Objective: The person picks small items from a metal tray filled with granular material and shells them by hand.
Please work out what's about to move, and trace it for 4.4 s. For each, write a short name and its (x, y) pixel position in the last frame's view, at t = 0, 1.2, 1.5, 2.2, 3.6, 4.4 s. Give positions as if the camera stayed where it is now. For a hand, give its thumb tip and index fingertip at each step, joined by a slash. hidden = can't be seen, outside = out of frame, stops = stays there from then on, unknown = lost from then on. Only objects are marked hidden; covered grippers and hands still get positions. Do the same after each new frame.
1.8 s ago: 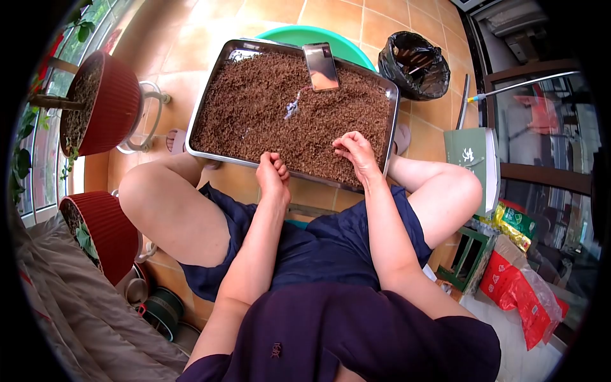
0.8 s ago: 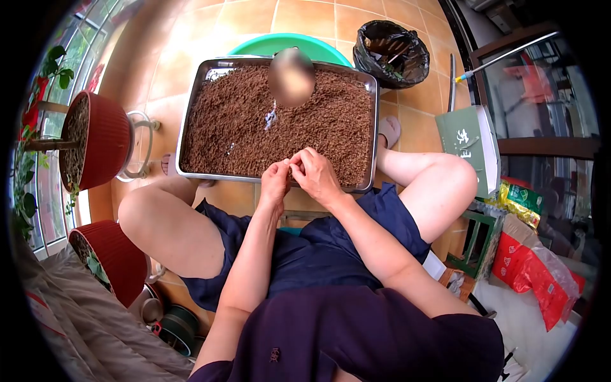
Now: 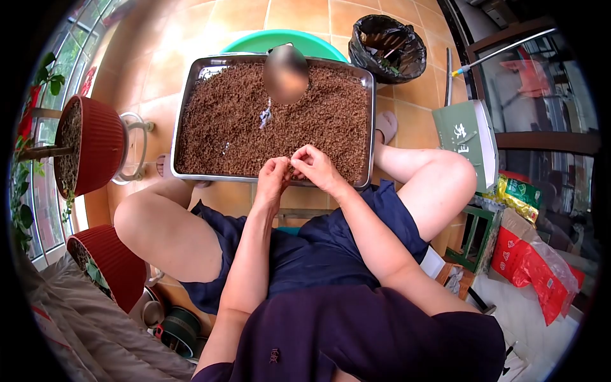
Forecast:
small brown granule: hidden hidden hidden (318, 131) (311, 138) (319, 154)
left hand: (283, 156)/(288, 162) (245, 158)/(247, 151) (243, 166)/(245, 162) (251, 165)/(254, 161) (257, 164)/(262, 161) (263, 163)/(269, 158)
right hand: (293, 162)/(294, 161) (344, 127)/(344, 117) (336, 136)/(337, 126) (319, 129)/(318, 131) (310, 141)/(313, 138) (318, 155)/(320, 153)

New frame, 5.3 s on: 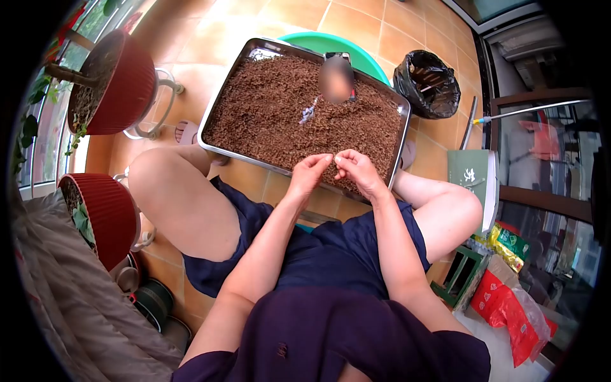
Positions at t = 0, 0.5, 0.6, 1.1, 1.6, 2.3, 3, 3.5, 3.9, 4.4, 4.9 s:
small brown granule: (334, 157) (317, 146) (320, 146) hidden hidden hidden hidden hidden hidden hidden hidden
left hand: (329, 157)/(333, 157) (311, 148)/(317, 146) (312, 149)/(319, 147) (314, 151)/(322, 150) (330, 164)/(331, 167) (324, 163)/(323, 168) (328, 155)/(323, 169) (290, 160)/(294, 161) stops
right hand: (338, 159)/(337, 159) (347, 156)/(347, 152) (351, 153)/(348, 150) (352, 151)/(345, 146) (343, 156)/(341, 149) (328, 162)/(327, 159) (390, 166)/(390, 166) (385, 155)/(392, 146) (324, 158)/(316, 138) (381, 150)/(378, 141) (346, 143)/(347, 142)

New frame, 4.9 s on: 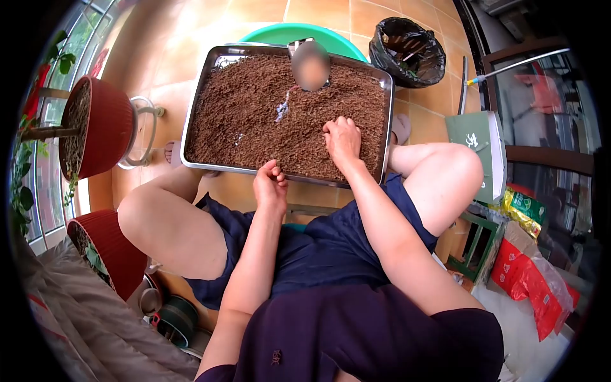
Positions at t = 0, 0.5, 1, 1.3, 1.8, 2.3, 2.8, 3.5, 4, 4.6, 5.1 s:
small brown granule: hidden (344, 132) (347, 130) (328, 137) hidden hidden hidden hidden hidden hidden hidden
small brown granule: hidden hidden hidden hidden hidden hidden hidden (347, 133) (342, 138) (310, 157) hidden
left hand: (270, 165)/(273, 160) (279, 162)/(283, 158) (287, 162)/(291, 157) (302, 154)/(312, 150) (274, 159)/(285, 156) (273, 163)/(278, 155) (255, 151)/(262, 156) (263, 150)/(267, 166) (291, 150)/(298, 157) (296, 161)/(306, 162) (263, 149)/(273, 151)
right hand: (327, 132)/(327, 131) (346, 131)/(349, 130) (352, 127)/(351, 130) (332, 137)/(330, 139) (339, 133)/(340, 132) (334, 130)/(337, 128) (360, 130)/(363, 124) (347, 133)/(348, 134) (344, 136)/(344, 137) (314, 153)/(317, 154) (359, 149)/(369, 140)

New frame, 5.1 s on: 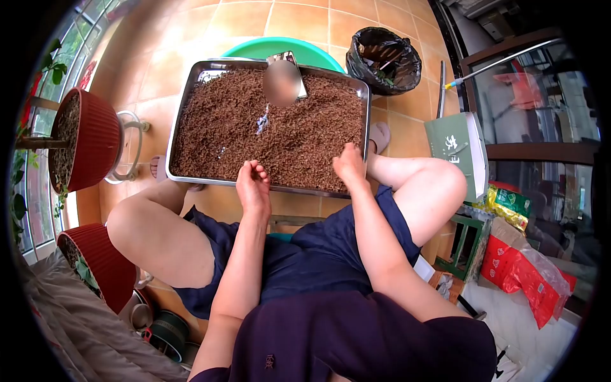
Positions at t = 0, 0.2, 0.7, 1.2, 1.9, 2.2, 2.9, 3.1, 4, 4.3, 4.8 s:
small brown granule: hidden hidden hidden hidden hidden hidden hidden (300, 140) (284, 162) (296, 158) hidden
left hand: (245, 161)/(254, 163) (244, 160)/(255, 166) (228, 160)/(242, 169) (239, 162)/(244, 167) (242, 163)/(248, 155) (248, 164)/(254, 157) (255, 166)/(262, 161) (254, 167)/(262, 163) (280, 163)/(283, 163) (264, 163)/(272, 165) (242, 171)/(247, 176)
right hand: (338, 157)/(348, 148) (302, 155)/(302, 141) (277, 178)/(268, 168) (348, 131)/(348, 119) (305, 157)/(308, 158) (304, 160)/(306, 159) (303, 148)/(305, 139) (300, 148)/(302, 144) (283, 166)/(289, 163) (294, 162)/(296, 161) (291, 156)/(292, 155)

